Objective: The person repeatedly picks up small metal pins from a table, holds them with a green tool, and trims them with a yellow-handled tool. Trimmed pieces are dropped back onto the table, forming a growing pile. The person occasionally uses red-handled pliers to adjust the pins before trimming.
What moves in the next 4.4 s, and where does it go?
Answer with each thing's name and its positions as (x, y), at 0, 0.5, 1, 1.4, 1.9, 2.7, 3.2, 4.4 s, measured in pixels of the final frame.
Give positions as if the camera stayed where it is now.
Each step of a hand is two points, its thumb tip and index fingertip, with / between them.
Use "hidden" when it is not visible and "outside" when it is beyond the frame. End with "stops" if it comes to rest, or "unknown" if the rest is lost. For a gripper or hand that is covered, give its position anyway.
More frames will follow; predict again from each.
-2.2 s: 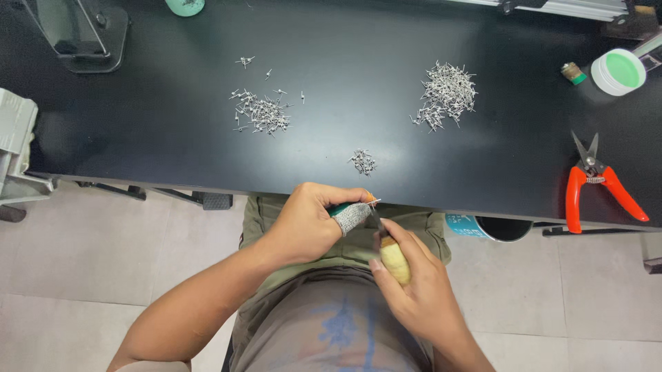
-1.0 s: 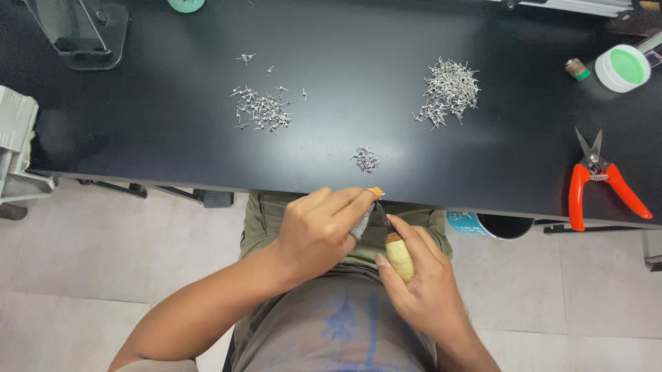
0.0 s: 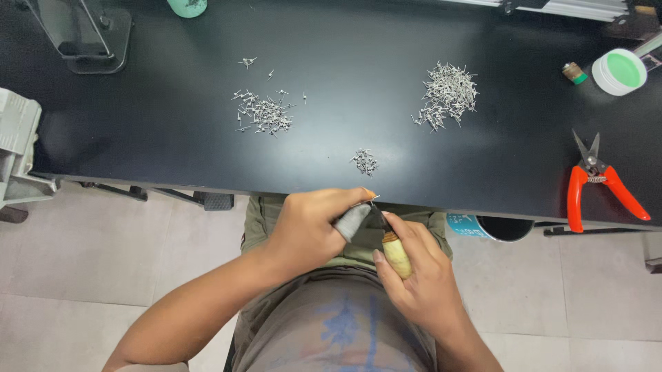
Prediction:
yellow-handled trimming tool: (392, 244) (392, 247) (395, 244) (396, 243) (390, 245) (420, 251) (413, 276) (415, 277)
small metal pin: (373, 199) (370, 199) (374, 205) (374, 201) (366, 204) (362, 247) (358, 289) (356, 280)
left hand: (359, 208)/(371, 197) (354, 212)/(372, 202) (367, 215)/(376, 207) (329, 225)/(365, 208) (363, 213)/(360, 202) (356, 268)/(356, 249) (351, 291)/(348, 282) (350, 284)/(347, 285)
right hand: (379, 254)/(386, 215) (379, 259)/(383, 221) (384, 258)/(386, 218) (383, 258)/(384, 217) (381, 257)/(380, 219) (423, 257)/(410, 238) (407, 279)/(388, 268) (421, 280)/(404, 261)

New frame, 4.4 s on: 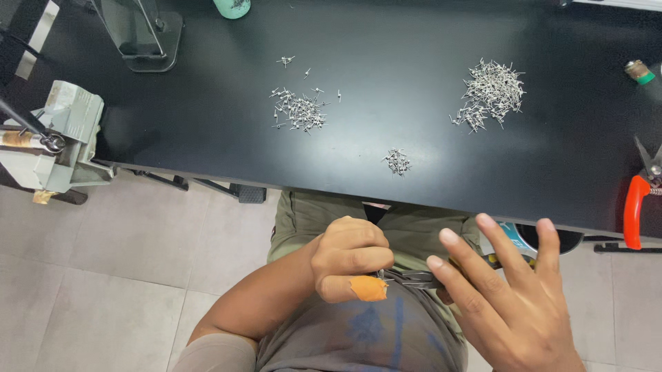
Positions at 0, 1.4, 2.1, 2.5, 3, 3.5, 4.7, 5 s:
yellow-handled trimming tool: (447, 281) (409, 256) (410, 258) (410, 256) (462, 175) (449, 148) (484, 224) (479, 231)
small metal pin: (385, 278) (396, 210) (397, 208) (401, 212) (308, 132) hidden hidden hidden
left hand: (378, 282)/(375, 283) (381, 217)/(401, 210) (394, 216)/(402, 207) (391, 218)/(405, 212) (298, 144)/(318, 127) (291, 139)/(300, 110) (412, 226)/(435, 227) (421, 227)/(429, 221)
right hand: (453, 284)/(435, 263) (391, 267)/(401, 226) (394, 270)/(401, 231) (394, 269)/(404, 233) (430, 191)/(444, 159) (438, 168)/(436, 142) (436, 227)/(459, 210) (434, 225)/(457, 215)

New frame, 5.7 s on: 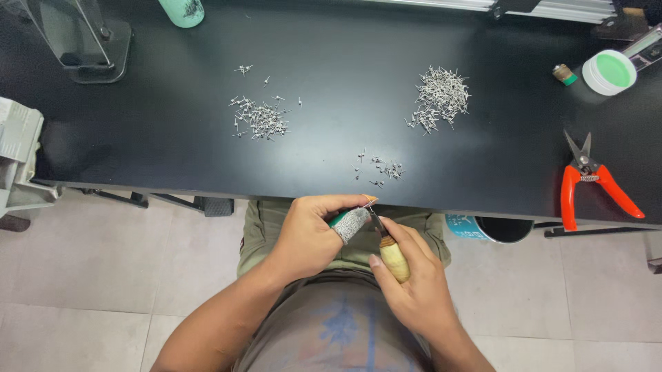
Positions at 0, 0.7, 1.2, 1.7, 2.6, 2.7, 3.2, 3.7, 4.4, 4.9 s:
left hand: (367, 218)/(374, 202) (358, 216)/(371, 206) (343, 216)/(364, 201) (343, 213)/(366, 202) (332, 228)/(361, 203) (357, 220)/(360, 200) (366, 204)/(372, 211) (340, 217)/(372, 200) (368, 224)/(376, 210) (364, 224)/(376, 213)
right hand: (376, 257)/(381, 219) (375, 254)/(380, 219) (371, 254)/(379, 219) (375, 259)/(380, 221) (376, 260)/(377, 224) (376, 262)/(377, 225) (381, 258)/(382, 223) (385, 267)/(389, 227) (381, 263)/(385, 227) (379, 262)/(384, 226)

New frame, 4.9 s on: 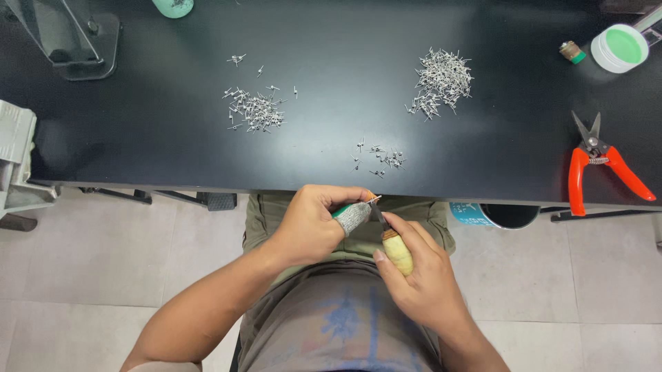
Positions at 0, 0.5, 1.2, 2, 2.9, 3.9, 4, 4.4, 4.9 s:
yellow-handled trimming tool: (392, 243) (396, 245) (398, 244) (393, 244) (393, 243) (411, 291) (405, 291) (402, 288) (481, 184)
small metal pin: (373, 199) (372, 199) (370, 198) (363, 198) (364, 201) (333, 314) (334, 314) (334, 307) hidden
left hand: (363, 214)/(376, 202) (366, 211)/(374, 199) (345, 220)/(371, 199) (353, 218)/(363, 209) (359, 202)/(363, 209) (321, 312)/(308, 326) (319, 312)/(307, 327) (322, 311)/(309, 319) (290, 196)/(288, 170)
right hand: (380, 252)/(384, 215) (384, 257)/(387, 220) (386, 256)/(387, 220) (382, 258)/(381, 219) (384, 256)/(381, 217) (401, 288)/(380, 283) (398, 287)/(375, 283) (392, 288)/(377, 277) (445, 183)/(472, 144)

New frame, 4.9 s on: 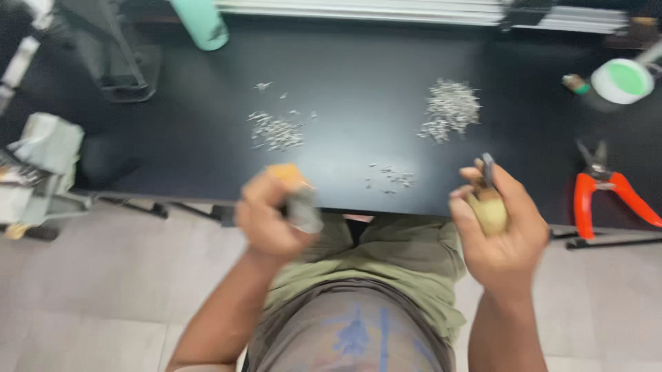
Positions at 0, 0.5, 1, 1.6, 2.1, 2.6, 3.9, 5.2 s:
yellow-handled trimming tool: (487, 203) (406, 237) (403, 239) (416, 251) (414, 300) (408, 295) (374, 172) (402, 240)
left hand: (309, 209)/(306, 186) (360, 200)/(359, 208) (367, 204)/(366, 210) (350, 240)/(356, 236) (337, 315)/(333, 323) (340, 304)/(327, 311) (304, 167)/(309, 141) (367, 213)/(377, 196)
right hand: (453, 201)/(478, 165) (392, 250)/(387, 210) (394, 252)/(383, 214) (412, 261)/(402, 225) (406, 297)/(387, 291) (398, 294)/(382, 286) (378, 182)/(372, 168) (386, 251)/(392, 210)

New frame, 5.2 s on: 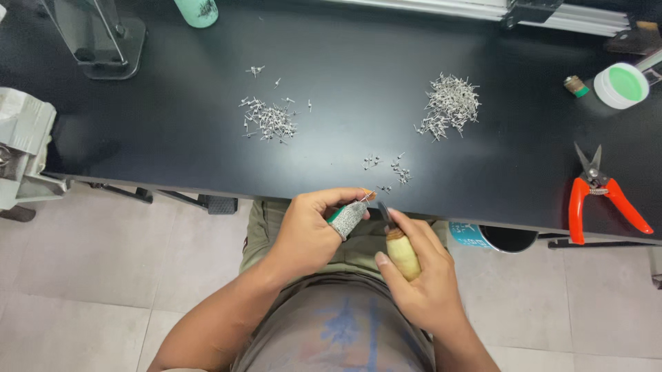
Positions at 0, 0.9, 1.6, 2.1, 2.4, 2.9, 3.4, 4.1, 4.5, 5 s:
yellow-handled trimming tool: (398, 243) (392, 251) (390, 250) (392, 255) (391, 255) (390, 254) (394, 253) (394, 255) stops
small metal pin: (366, 197) (375, 202) (370, 206) (373, 210) (365, 205) (371, 214) (366, 210) hidden hidden (366, 216)
left hand: (363, 214)/(374, 197) (335, 228)/(369, 200) (350, 217)/(367, 209) (344, 227)/(370, 208) (351, 219)/(369, 208) (350, 228)/(369, 212) (347, 219)/(361, 206) (357, 219)/(369, 221) (363, 214)/(369, 214) (359, 231)/(370, 216)
right hand: (381, 254)/(389, 212) (379, 261)/(383, 222) (379, 259)/(382, 222) (379, 263)/(383, 225) (380, 267)/(380, 228) (377, 265)/(379, 228) (381, 266)/(381, 228) (381, 268)/(380, 232) (383, 269)/(390, 227) (382, 272)/(384, 234)

